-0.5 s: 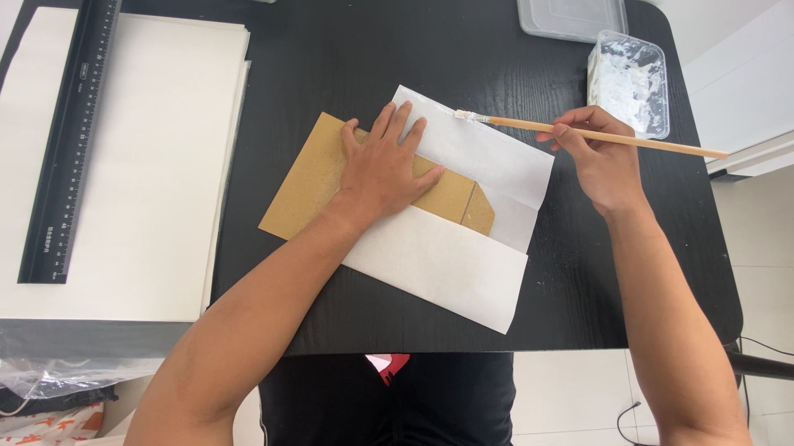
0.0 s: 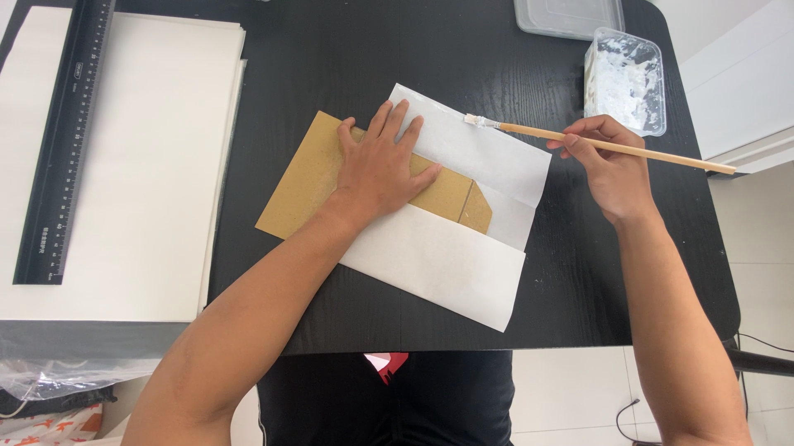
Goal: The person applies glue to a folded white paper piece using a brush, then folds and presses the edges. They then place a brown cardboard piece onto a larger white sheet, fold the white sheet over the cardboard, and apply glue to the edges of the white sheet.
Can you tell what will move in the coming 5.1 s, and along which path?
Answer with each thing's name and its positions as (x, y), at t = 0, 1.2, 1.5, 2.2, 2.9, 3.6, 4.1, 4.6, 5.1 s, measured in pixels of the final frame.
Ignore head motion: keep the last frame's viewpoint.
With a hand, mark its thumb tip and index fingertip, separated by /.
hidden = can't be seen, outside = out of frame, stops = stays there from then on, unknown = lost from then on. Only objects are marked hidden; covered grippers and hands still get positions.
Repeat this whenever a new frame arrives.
long wooden-handled glue brush: (600, 145) (631, 167) (638, 173) (649, 182) (664, 186) (674, 190) (670, 195) (713, 151) (728, 110)
right hand: (563, 134)/(560, 133) (596, 161)/(596, 156) (603, 168)/(603, 161) (615, 176)/(614, 171) (639, 173)/(630, 175) (649, 185)/(643, 179) (640, 192)/(633, 180) (707, 151)/(705, 144) (714, 98)/(704, 106)

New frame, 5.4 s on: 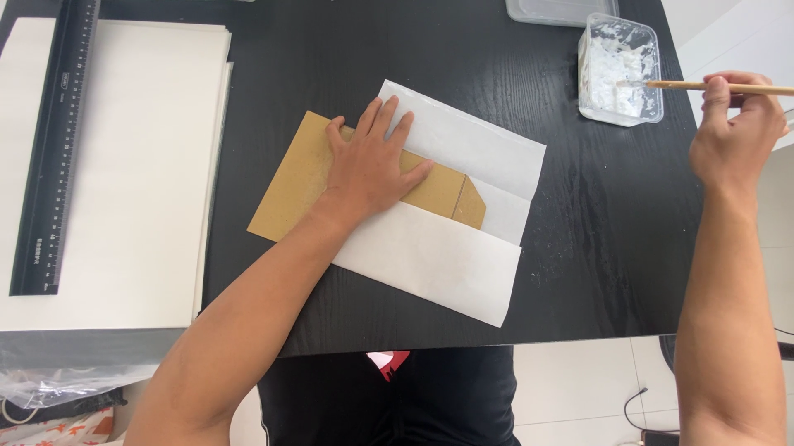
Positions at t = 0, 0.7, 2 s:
long wooden-handled glue brush: (720, 87) (706, 80) (710, 64)
right hand: (718, 77)/(704, 85) (697, 70)/(681, 77) (737, 54)/(731, 56)

